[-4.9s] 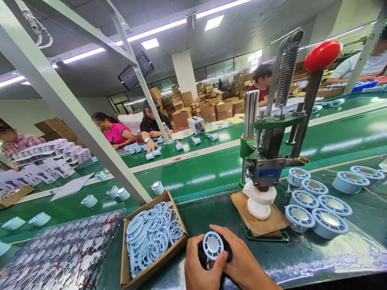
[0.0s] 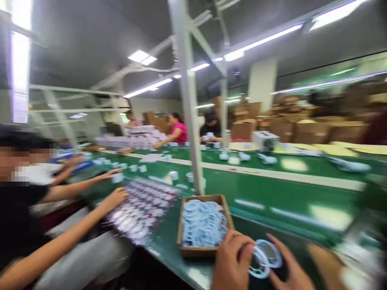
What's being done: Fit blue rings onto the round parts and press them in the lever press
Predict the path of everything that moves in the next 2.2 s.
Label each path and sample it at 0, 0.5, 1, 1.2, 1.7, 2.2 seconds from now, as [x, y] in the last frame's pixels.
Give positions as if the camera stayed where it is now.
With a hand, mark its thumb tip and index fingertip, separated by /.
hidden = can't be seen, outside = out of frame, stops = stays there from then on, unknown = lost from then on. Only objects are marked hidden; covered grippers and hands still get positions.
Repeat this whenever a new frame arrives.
round light blue part: [270, 255] outside [307, 285] [312, 286] [298, 289] [386, 277]
blue plastic ring: [257, 261] outside [289, 287] [292, 289] [284, 289] [349, 266]
left hand: [252, 247]/[256, 248] [291, 285]/[287, 274] outside/[284, 266] outside/[290, 266] outside/[273, 268] [366, 282]/[334, 247]
right hand: [274, 274]/[273, 246] outside/[284, 262] outside/[286, 263] outside/[292, 264] outside/[304, 268] unknown

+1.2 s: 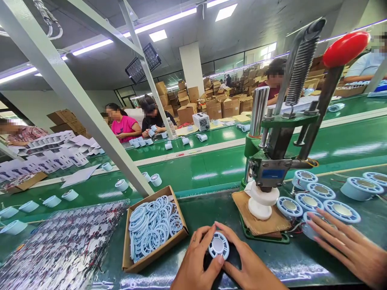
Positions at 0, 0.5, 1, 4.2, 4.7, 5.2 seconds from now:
press lever with red knob: [345, 49] [345, 49] [331, 56] hidden hidden hidden
round light blue part: [218, 246] [217, 247] [248, 208] hidden hidden hidden
round light blue part: [155, 180] [155, 180] [155, 180] [155, 180] [168, 199] [183, 221]
blue plastic ring: [218, 245] [217, 244] [245, 204] hidden hidden hidden
left hand: [221, 255]/[217, 226] [222, 255]/[211, 232] [251, 210]/[238, 194] [173, 224]/[168, 212] unknown
right hand: [225, 258]/[217, 225] [234, 256]/[224, 221] [336, 62]/[349, 26] [177, 182]/[179, 174] unknown

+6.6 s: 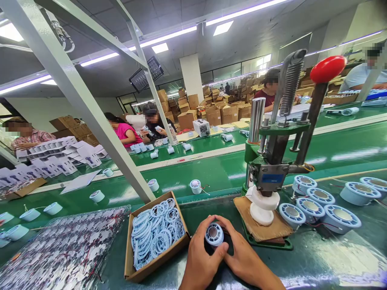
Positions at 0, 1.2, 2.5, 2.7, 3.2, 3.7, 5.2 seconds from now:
round light blue part: [213, 235] [215, 234] [215, 239] [215, 239] [215, 239] [233, 225] [264, 219]
blue plastic ring: [213, 233] [215, 231] [216, 237] [216, 237] [215, 235] [232, 223] hidden
left hand: [220, 246]/[214, 220] [217, 242]/[215, 233] [217, 250]/[210, 228] [220, 252]/[213, 228] [217, 250]/[211, 226] [236, 231]/[224, 214] [228, 201]/[225, 190]
right hand: [220, 246]/[215, 219] [220, 248]/[214, 223] [222, 254]/[215, 222] [221, 255]/[215, 224] [222, 255]/[215, 224] [275, 217]/[262, 194] unknown

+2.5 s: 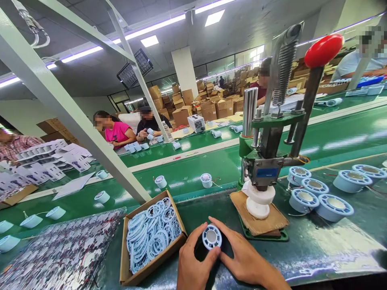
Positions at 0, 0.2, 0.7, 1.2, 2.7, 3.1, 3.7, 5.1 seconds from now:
press lever with red knob: [323, 51] [323, 51] [323, 51] [323, 51] hidden hidden [312, 46] [317, 57]
round light blue part: [212, 238] [212, 238] [211, 237] [228, 223] [259, 216] [259, 216] [261, 212] [317, 231]
round light blue part: [206, 180] [206, 180] [206, 180] [206, 180] [206, 180] [223, 176] [200, 225] [200, 225]
blue plastic ring: [212, 236] [212, 236] [211, 235] [227, 220] hidden hidden hidden [316, 225]
left hand: [214, 248]/[207, 227] [217, 250]/[209, 226] [213, 248]/[207, 224] [232, 228]/[220, 211] [223, 197]/[220, 187] [226, 175]/[221, 168] [246, 212]/[235, 193] [163, 225]/[168, 223]
right hand: [219, 252]/[211, 220] [218, 253]/[211, 222] [219, 253]/[211, 222] [270, 216]/[255, 193] unknown

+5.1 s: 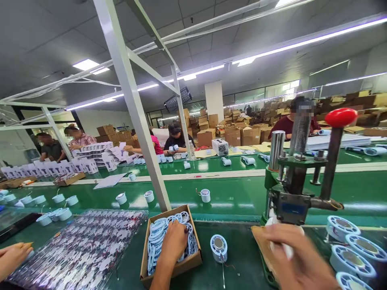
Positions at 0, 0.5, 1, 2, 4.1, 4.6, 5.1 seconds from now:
press lever with red knob: [341, 118] [341, 118] [341, 118] [341, 118] outside [342, 115] [342, 115]
round light blue part: [219, 247] [219, 241] [221, 244] [227, 250] [282, 241] hidden hidden
blue plastic ring: hidden [218, 238] [221, 241] [227, 247] hidden hidden hidden
left hand: [182, 234]/[187, 234] [211, 247]/[218, 245] [215, 251]/[225, 236] [226, 257]/[221, 242] [291, 254]/[273, 227] unknown

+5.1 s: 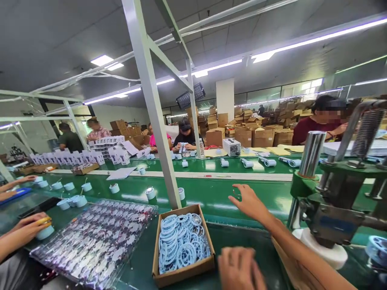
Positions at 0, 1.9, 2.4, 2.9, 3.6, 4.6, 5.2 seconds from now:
round light blue part: hidden [245, 273] [249, 277] [248, 275] [250, 276] [295, 249] [309, 259]
blue plastic ring: hidden [246, 270] [251, 275] [250, 272] [252, 274] [297, 248] hidden
right hand: [233, 195]/[234, 186] outside/[247, 260] outside/[248, 262] outside/[250, 261] outside/[252, 260] outside outside

